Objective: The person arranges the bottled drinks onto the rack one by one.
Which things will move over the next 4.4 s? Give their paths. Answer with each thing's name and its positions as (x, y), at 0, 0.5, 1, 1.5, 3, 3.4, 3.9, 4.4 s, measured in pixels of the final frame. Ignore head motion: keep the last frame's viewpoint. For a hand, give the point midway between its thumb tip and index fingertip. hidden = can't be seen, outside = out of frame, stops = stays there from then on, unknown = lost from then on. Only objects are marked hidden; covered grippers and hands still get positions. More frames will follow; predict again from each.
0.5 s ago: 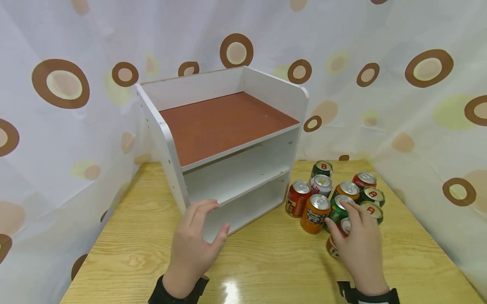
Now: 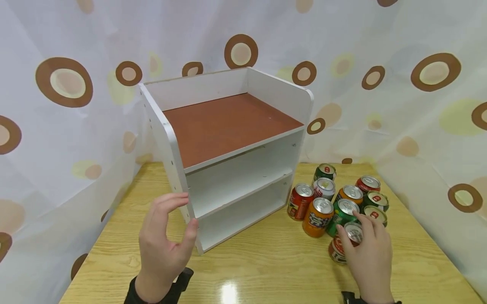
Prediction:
red Coca-Cola can: (344, 243) (344, 243) (343, 243) (343, 242) (346, 243) (354, 235) (354, 209) (339, 186)
left hand: (199, 207) (184, 180) (188, 156) (185, 156) (187, 160) stops
right hand: (348, 218) (348, 222) (347, 225) (346, 227) (348, 230) (356, 218) (358, 191) (340, 169)

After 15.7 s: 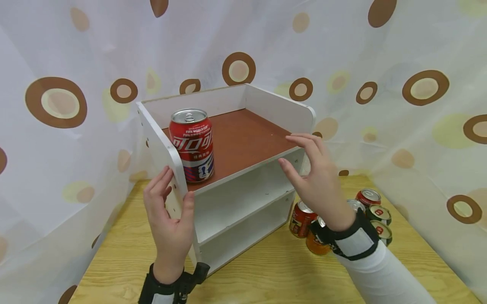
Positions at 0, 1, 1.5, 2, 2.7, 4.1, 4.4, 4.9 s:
right hand: (287, 150) (326, 179) (324, 197) (323, 210) (319, 216) (317, 223) stops

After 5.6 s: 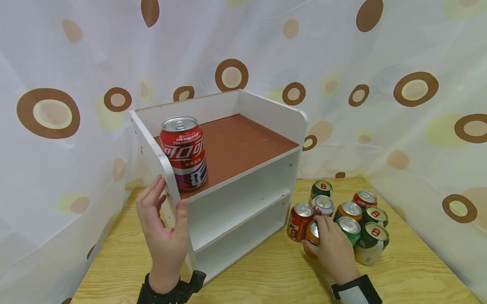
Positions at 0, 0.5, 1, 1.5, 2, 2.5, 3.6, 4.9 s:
orange Fanta can: (314, 238) (313, 238) (313, 239) (318, 236) (322, 229) (318, 216) (309, 180) (298, 143)
right hand: (312, 226) (312, 226) (312, 227) (318, 220) (319, 213) (314, 199) (304, 165) (292, 129)

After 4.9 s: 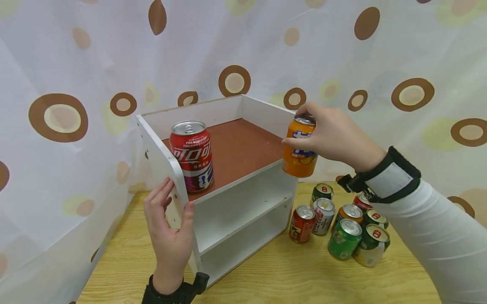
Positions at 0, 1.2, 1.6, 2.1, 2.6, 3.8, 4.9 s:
orange Fanta can: (301, 146) (282, 132) (276, 132) (273, 132) (268, 130) stops
right hand: (295, 133) (276, 121) (270, 120) (268, 120) (262, 118) (272, 119) (272, 121)

